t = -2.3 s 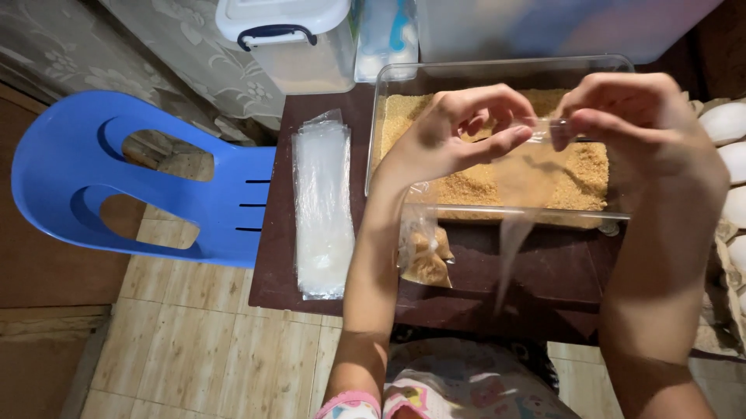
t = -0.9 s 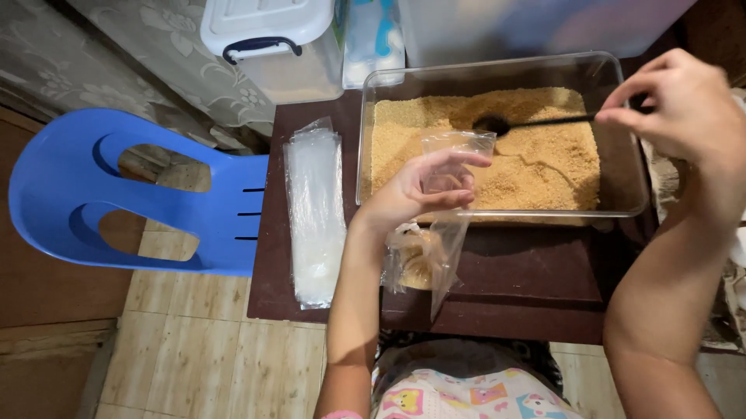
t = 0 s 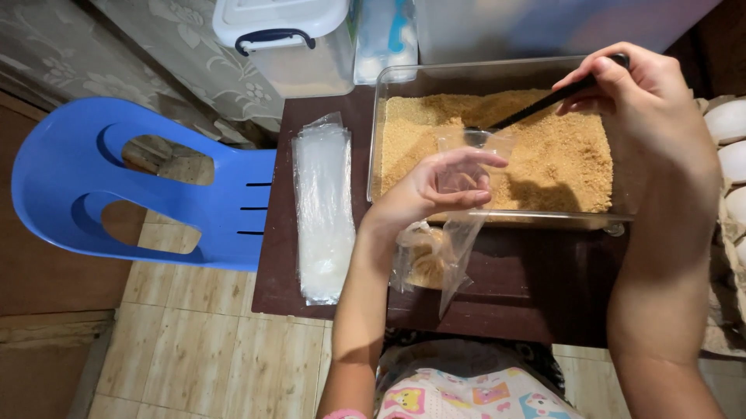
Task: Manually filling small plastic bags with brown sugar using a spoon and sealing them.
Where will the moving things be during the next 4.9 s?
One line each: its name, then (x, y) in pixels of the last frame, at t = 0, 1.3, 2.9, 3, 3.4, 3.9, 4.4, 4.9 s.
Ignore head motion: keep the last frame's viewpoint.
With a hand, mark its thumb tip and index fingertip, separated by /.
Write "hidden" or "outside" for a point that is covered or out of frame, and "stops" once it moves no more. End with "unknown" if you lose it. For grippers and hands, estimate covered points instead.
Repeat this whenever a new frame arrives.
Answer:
long black spoon: (545, 101) (607, 74) hidden (587, 123) (619, 62) (551, 110) (565, 109) (576, 92)
left hand: (490, 201)/(504, 165) (493, 208)/(507, 166) (468, 144)/(506, 157) (485, 167)/(505, 155) (485, 167)/(507, 155) (479, 164)/(504, 156) stops
right hand: (592, 60)/(580, 76) (741, 37)/(710, 35) unknown

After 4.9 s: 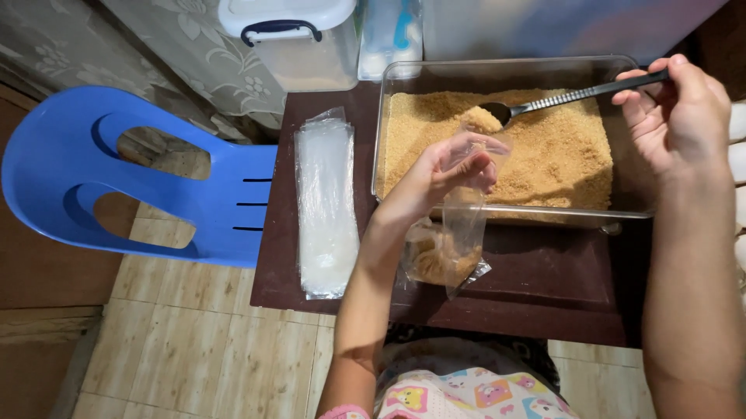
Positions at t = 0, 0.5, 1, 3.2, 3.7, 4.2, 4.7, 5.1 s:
long black spoon: (577, 94) (609, 83) (608, 89) (595, 94) (589, 84) (583, 98) (619, 62) (545, 92)
left hand: (482, 164)/(507, 152) (484, 165)/(506, 152) (476, 161)/(494, 170) (427, 123)/(497, 118) (460, 125)/(461, 123) (447, 112)/(488, 110) (495, 169)/(505, 138) (490, 164)/(502, 134)
right hand: (674, 61)/(655, 71) (743, 48)/(712, 59) outside/(724, 35) outside/(693, 35) outside/(697, 59) (717, 50)/(676, 49) outside/(696, 60) (598, 41)/(580, 66)

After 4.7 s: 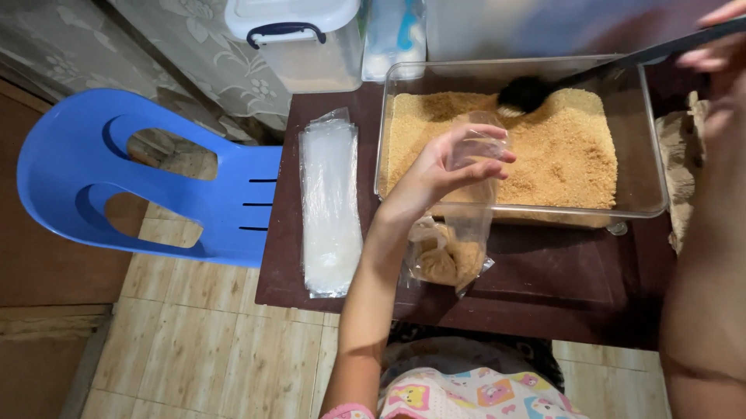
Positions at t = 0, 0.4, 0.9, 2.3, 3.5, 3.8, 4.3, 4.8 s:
long black spoon: (624, 62) (548, 93) (578, 78) (602, 78) (617, 60) (545, 94) (567, 87) (593, 60)
right hand: outside/(702, 59) (601, 41)/(583, 66) (679, 45)/(664, 53) (707, 41)/(696, 48) (742, 19)/(682, 29) (597, 50)/(573, 69) (667, 47)/(640, 60) (703, 40)/(681, 54)

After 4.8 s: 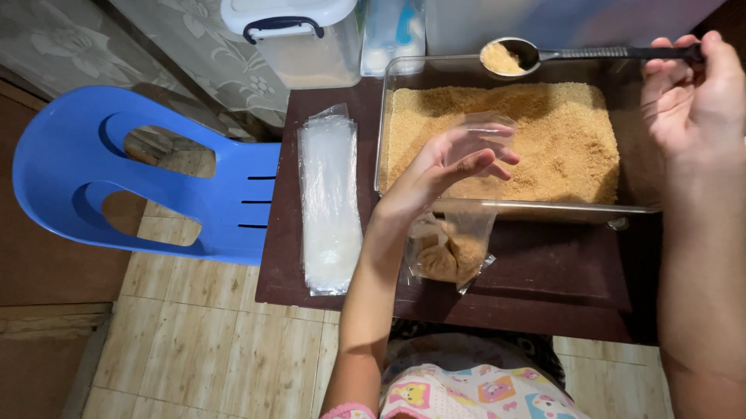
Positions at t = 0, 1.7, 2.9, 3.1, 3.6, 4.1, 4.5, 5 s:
long black spoon: (597, 52) (614, 72) (603, 63) (601, 64) (601, 72) (600, 101) (590, 126) (642, 55)
left hand: (490, 158)/(515, 134) (493, 159)/(516, 132) (489, 160)/(512, 137) (488, 161)/(513, 136) (490, 162)/(510, 148) (490, 161)/(503, 126) (494, 161)/(512, 136) (492, 147)/(521, 130)
right hand: (710, 32)/(687, 45) (734, 1)/(674, 26) (720, 20)/(689, 39) (719, 19)/(688, 37) (736, 33)/(715, 39) (730, 57)/(694, 49) (713, 131)/(677, 108) (701, 54)/(682, 74)

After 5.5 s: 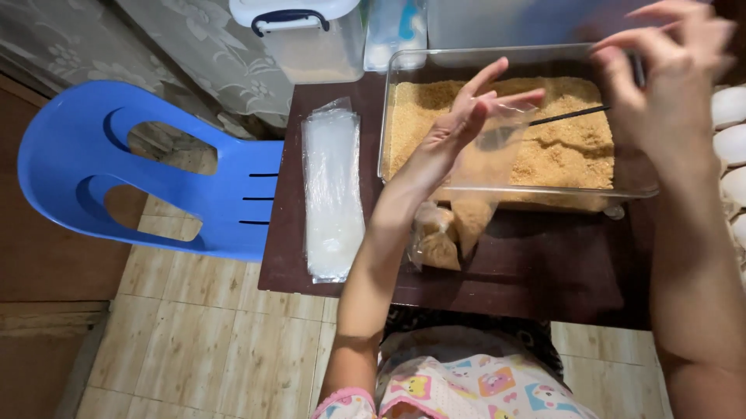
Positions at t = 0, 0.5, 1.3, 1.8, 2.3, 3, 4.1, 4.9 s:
long clear plastic bag: (483, 180) (521, 122) (547, 115) (540, 118) (538, 116) (478, 108) (477, 101) (483, 102)
knotted packet of brown sugar: (437, 223) (437, 223) (437, 223) (437, 223) (437, 223) (437, 225) (534, 145) (513, 165)
left hand: (480, 109)/(509, 72) (517, 181)/(524, 122) (528, 166)/(562, 159) (520, 131)/(567, 145) (532, 152)/(565, 147) (476, 114)/(512, 115) (483, 118)/(503, 114) (483, 119)/(514, 118)
right hand: (600, 56)/(590, 56) (543, 84)/(559, 99) (590, 27)/(614, 62) (528, 89)/(538, 65) (548, 34)/(559, 66) (453, 226)/(456, 216) (560, 163)/(563, 130) (539, 184)/(528, 143)

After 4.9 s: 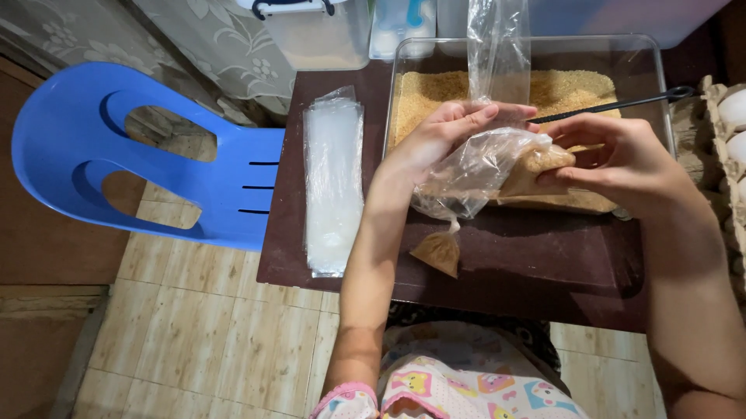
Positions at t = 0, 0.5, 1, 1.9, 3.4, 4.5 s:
long clear plastic bag: (498, 95) (477, 101) (471, 101) (521, 95) (518, 73) (508, 84)
knotted packet of brown sugar: (527, 163) (481, 215) (451, 225) (442, 217) stops
left hand: (497, 114)/(529, 113) (486, 103)/(513, 96) (479, 102)/(515, 97) (525, 117)/(552, 116) (516, 34)/(528, 46) (491, 23)/(505, 36)
right hand: (551, 182)/(541, 140) (490, 235)/(498, 203) (446, 248)/(449, 215) (599, 54)/(558, 26) (533, 127)/(529, 89) (526, 120)/(506, 87)

